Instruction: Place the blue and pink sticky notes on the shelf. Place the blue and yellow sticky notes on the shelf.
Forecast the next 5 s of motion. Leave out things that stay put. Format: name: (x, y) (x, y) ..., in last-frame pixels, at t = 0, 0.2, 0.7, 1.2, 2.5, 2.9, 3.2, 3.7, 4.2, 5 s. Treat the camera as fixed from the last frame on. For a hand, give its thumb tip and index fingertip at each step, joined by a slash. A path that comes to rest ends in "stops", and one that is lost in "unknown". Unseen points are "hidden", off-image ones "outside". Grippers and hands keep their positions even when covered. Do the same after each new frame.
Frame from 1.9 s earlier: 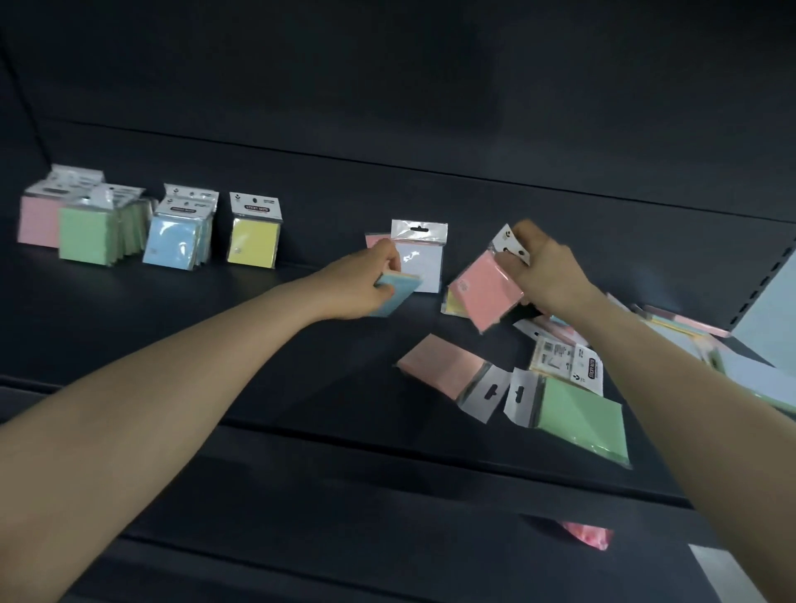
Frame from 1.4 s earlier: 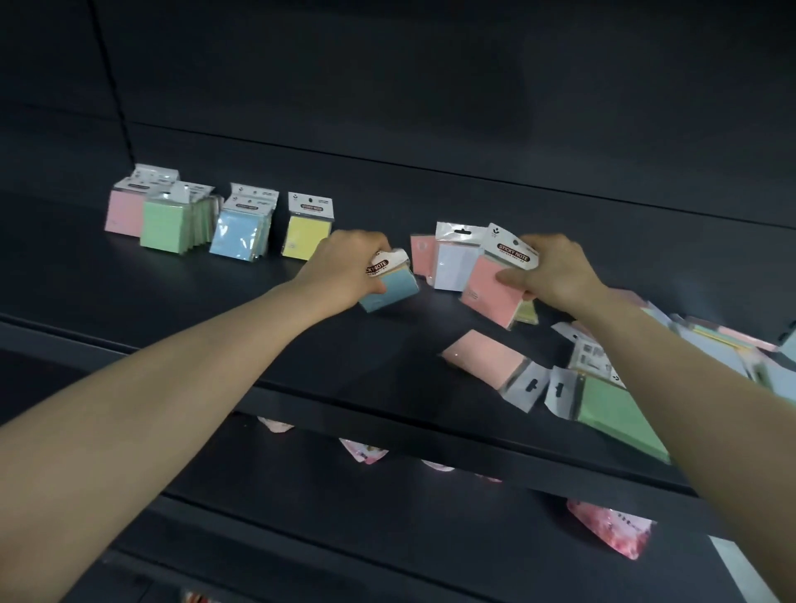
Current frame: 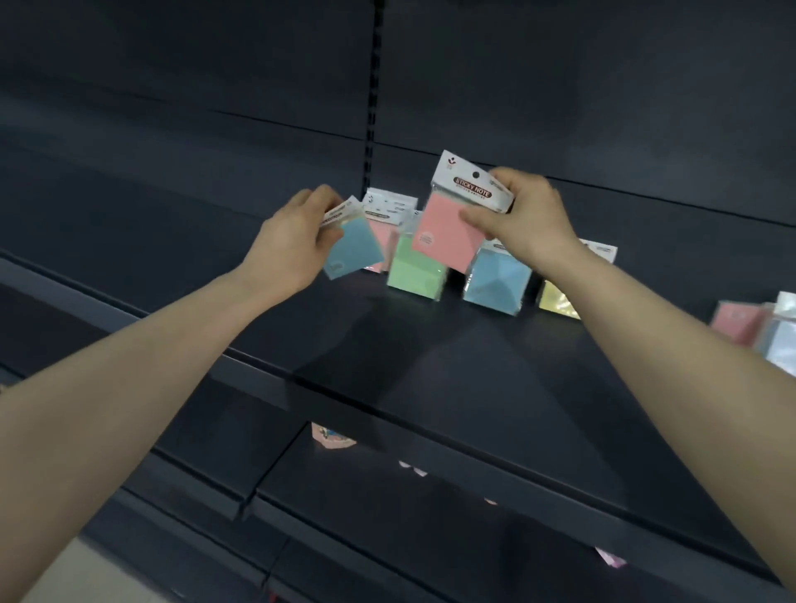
blue sticky note pack: (352, 242) (322, 241) (294, 231) (300, 228) (467, 300) (508, 288) (499, 277) stops
pink sticky note pack: (454, 221) (404, 206) (362, 235) stops
left hand: (335, 227)/(334, 209) (306, 224)/(303, 211) (280, 214)/(283, 205) (289, 212)/(290, 203) (459, 241)/(468, 237) (420, 252)/(434, 233) (416, 256)/(432, 234) (419, 255)/(436, 232) (443, 261)/(462, 234) (749, 398)/(770, 361)
right hand: (464, 211)/(471, 198) (411, 202)/(414, 188) (361, 224)/(364, 202) (366, 223)/(367, 192) (482, 293)/(488, 284) (528, 279)/(533, 275) (518, 266)/(528, 253) (519, 272)/(530, 241) (561, 301)/(570, 263) outside

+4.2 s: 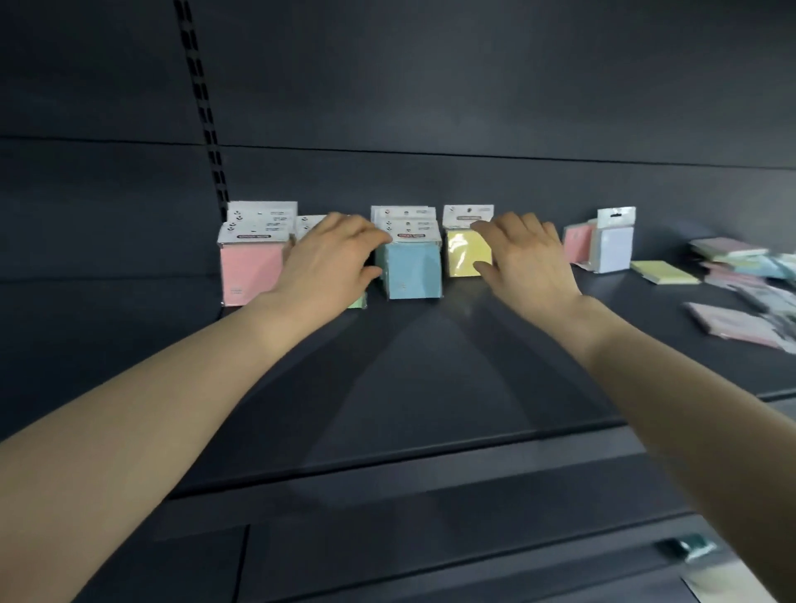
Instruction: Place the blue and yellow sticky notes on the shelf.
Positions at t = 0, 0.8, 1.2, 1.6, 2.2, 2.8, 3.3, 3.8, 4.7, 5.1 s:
blue sticky note pack with white back: (614, 242) (614, 242) (614, 242) (622, 244) (642, 291) (648, 275) (683, 288) (668, 272) (621, 283) (498, 283)
yellow sticky note pack: (665, 272) (665, 272) (665, 272) (665, 272) (663, 274) (687, 261) (699, 260) (703, 263) (676, 267) (572, 281)
left hand: (375, 267)/(384, 233) (638, 300)/(638, 268) (633, 286)/(631, 263) (619, 256)/(615, 230) (666, 290)/(627, 275) (664, 282)/(663, 241) (672, 280)/(683, 272) (683, 242)/(676, 236) (633, 267)/(627, 257) (505, 261)/(501, 253)
right hand: (487, 270)/(484, 233) (749, 318)/(745, 287) (748, 298)/(738, 276) (727, 281)/(715, 265) (678, 268)/(677, 270) (709, 244)/(701, 255) (739, 254)/(711, 238) (726, 252)/(721, 248) (693, 258)/(695, 237) (591, 234)/(590, 236)

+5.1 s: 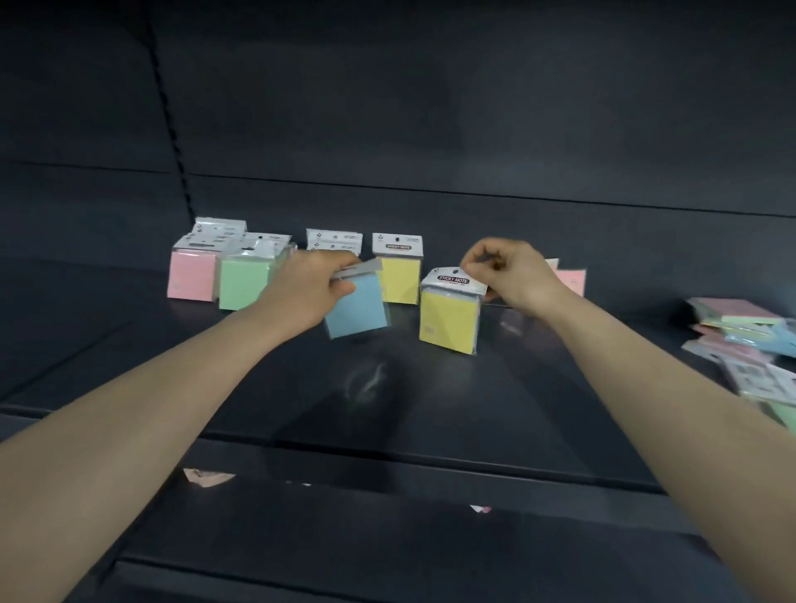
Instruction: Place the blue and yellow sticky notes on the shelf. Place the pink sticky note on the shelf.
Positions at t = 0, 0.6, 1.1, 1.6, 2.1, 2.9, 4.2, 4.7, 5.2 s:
blue sticky note pack with white back: (357, 302) (321, 288) (321, 288) (319, 288) (313, 293) (309, 288) hidden (320, 280) (320, 280)
yellow sticky note pack: (450, 313) (434, 306) (419, 303) (399, 284) (390, 283) (395, 275) stops
pink sticky note pack: (571, 281) (571, 281) (571, 281) (571, 281) (571, 281) (571, 281) (571, 281) (571, 281) (558, 293)
left hand: (350, 280)/(353, 273) (313, 266)/(321, 255) (313, 271)/(313, 266) (313, 271)/(318, 256) (314, 267)/(317, 265) (252, 286)/(259, 242) (358, 298)/(371, 253) (520, 310)/(524, 272) (514, 288)/(530, 255)
right hand: (467, 266)/(465, 268) (453, 260)/(416, 271) (403, 294)/(398, 273) (398, 259)/(387, 260) (368, 260)/(361, 243) (331, 276)/(335, 275) (481, 317)/(489, 287) (625, 319)/(627, 286) (588, 297)/(568, 259)

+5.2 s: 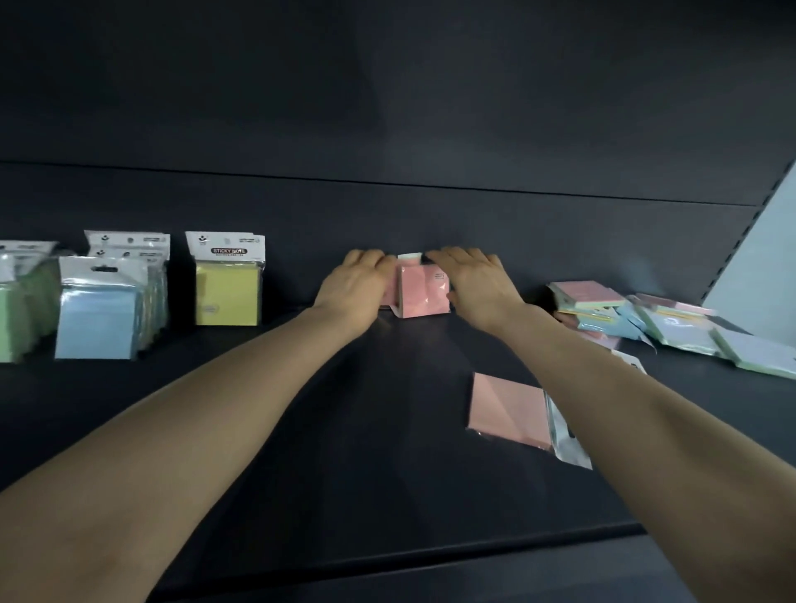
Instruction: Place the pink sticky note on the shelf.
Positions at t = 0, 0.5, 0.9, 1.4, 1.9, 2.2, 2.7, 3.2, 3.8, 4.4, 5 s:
pink sticky note pack with folded header: (389, 283) (390, 280) (344, 316) (278, 359) outside outside outside outside outside outside outside
pink sticky note pack: (424, 290) (462, 295) (481, 317) (427, 316) (160, 348) outside outside outside outside hidden hidden
left hand: (374, 289)/(390, 249) (368, 270)/(373, 263) (330, 308)/(334, 286) (255, 365)/(299, 314) outside outside outside outside outside outside outside
right hand: (453, 292)/(431, 251) (475, 292)/(471, 264) (476, 304)/(493, 292) (436, 296)/(416, 265) (198, 297)/(176, 281) outside outside outside outside (6, 272)/outside outside

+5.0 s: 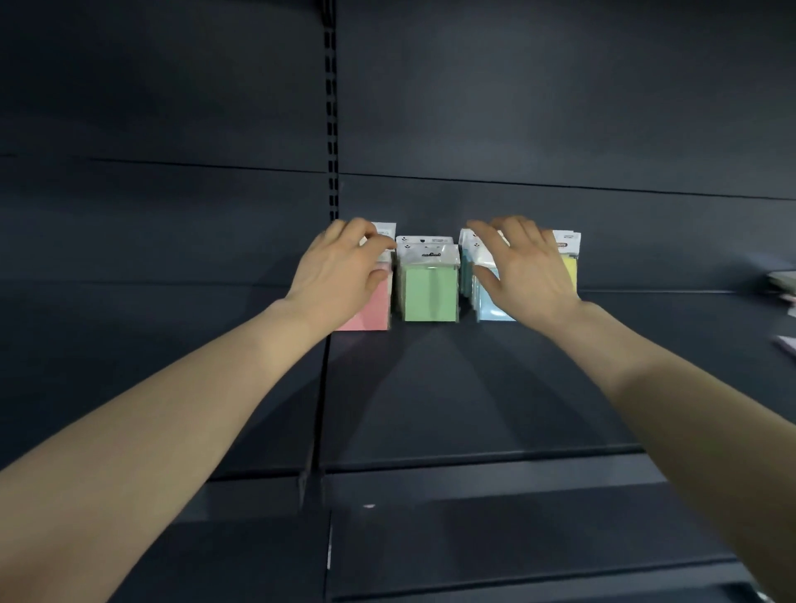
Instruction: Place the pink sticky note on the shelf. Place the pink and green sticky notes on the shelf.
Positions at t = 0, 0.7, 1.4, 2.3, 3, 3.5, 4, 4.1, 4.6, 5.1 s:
pale pink sticky note pack: outside outside outside outside outside outside (709, 329) (664, 325) (464, 330) (385, 308)
green sticky note pack: hidden outside outside outside outside outside (753, 308) (720, 307) (558, 308) (453, 300)
left hand: (380, 271)/(384, 243) (570, 303)/(576, 261) outside outside outside outside (707, 312)/(691, 301) (662, 307)/(644, 295) (456, 306)/(442, 289) (370, 287)/(353, 281)
right hand: (483, 266)/(480, 225) (691, 332)/(698, 275) outside outside outside outside (782, 295)/(779, 282) (743, 290)/(745, 280) (575, 275)/(578, 278) (470, 266)/(473, 269)

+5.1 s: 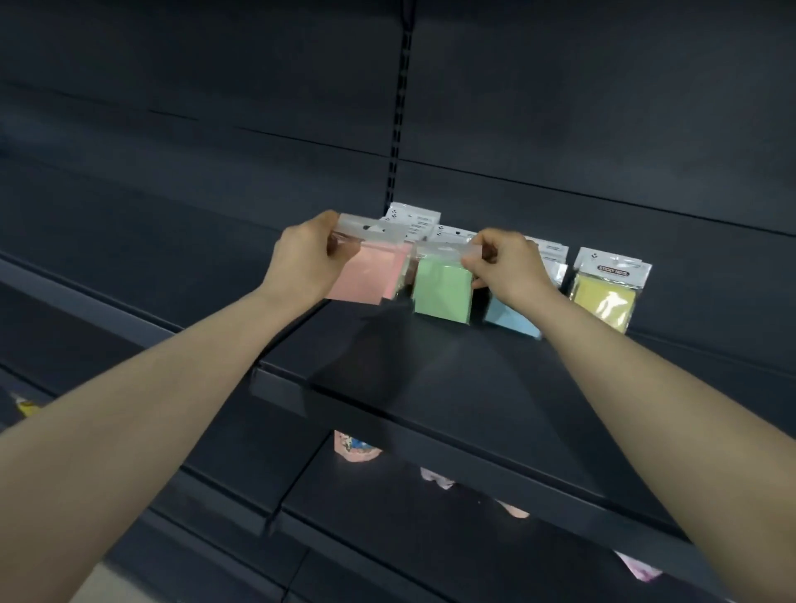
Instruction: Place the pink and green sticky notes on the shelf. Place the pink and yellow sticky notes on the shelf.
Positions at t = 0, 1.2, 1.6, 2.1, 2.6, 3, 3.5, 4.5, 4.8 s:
green sticky note pack: (444, 285) (421, 281) (421, 281) (421, 281) (421, 281) (421, 281) (421, 281) hidden hidden
left hand: (350, 242)/(342, 236) (351, 223)/(345, 225) (358, 219)/(368, 228) (326, 271)/(326, 248) (333, 266)/(332, 243) (348, 260)/(353, 231) (552, 313)/(560, 271) outside outside
right hand: (469, 256)/(469, 259) (417, 231)/(417, 229) (398, 273)/(412, 267) (398, 249)/(398, 247) (399, 250)/(402, 227) (450, 263)/(457, 239) (705, 367)/(716, 331) outside outside

